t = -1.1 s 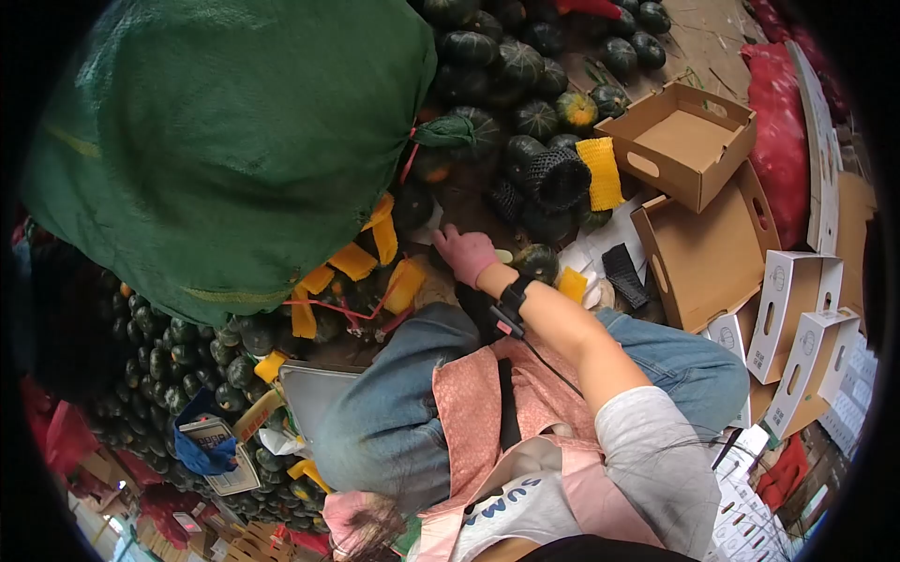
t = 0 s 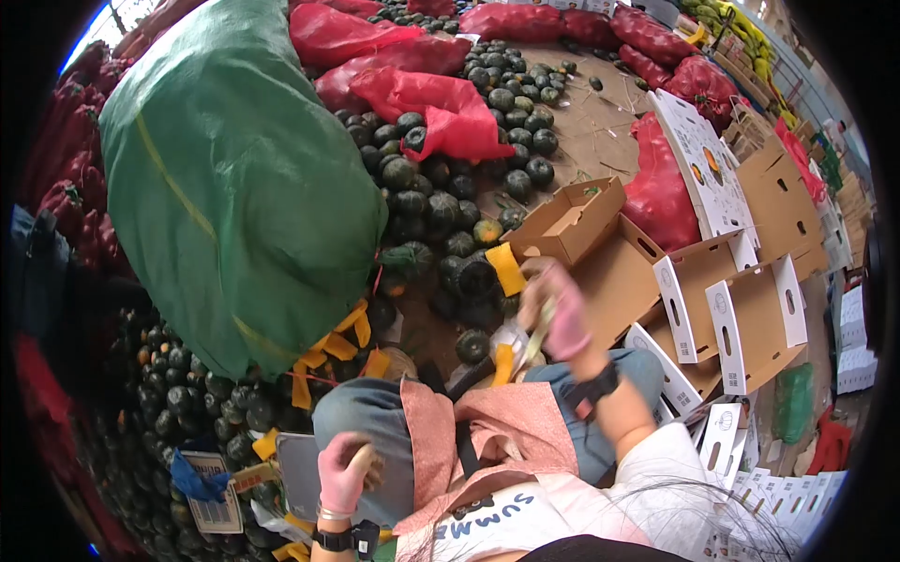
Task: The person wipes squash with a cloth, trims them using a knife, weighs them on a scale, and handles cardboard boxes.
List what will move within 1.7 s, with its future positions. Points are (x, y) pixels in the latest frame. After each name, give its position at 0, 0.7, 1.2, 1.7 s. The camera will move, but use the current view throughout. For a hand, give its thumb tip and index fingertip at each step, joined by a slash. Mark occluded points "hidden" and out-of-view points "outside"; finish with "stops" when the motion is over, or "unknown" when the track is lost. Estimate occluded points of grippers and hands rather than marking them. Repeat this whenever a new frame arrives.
knife with pale green handle: (536, 334) (419, 472) (553, 310) (553, 339)
left hand: (372, 451)/(370, 441) (429, 486)/(423, 468) (328, 467)/(329, 463) (328, 395)/(301, 401)
right hand: (551, 270)/(527, 268) (397, 471)/(381, 445) (534, 312)/(534, 312) (557, 342)/(542, 327)

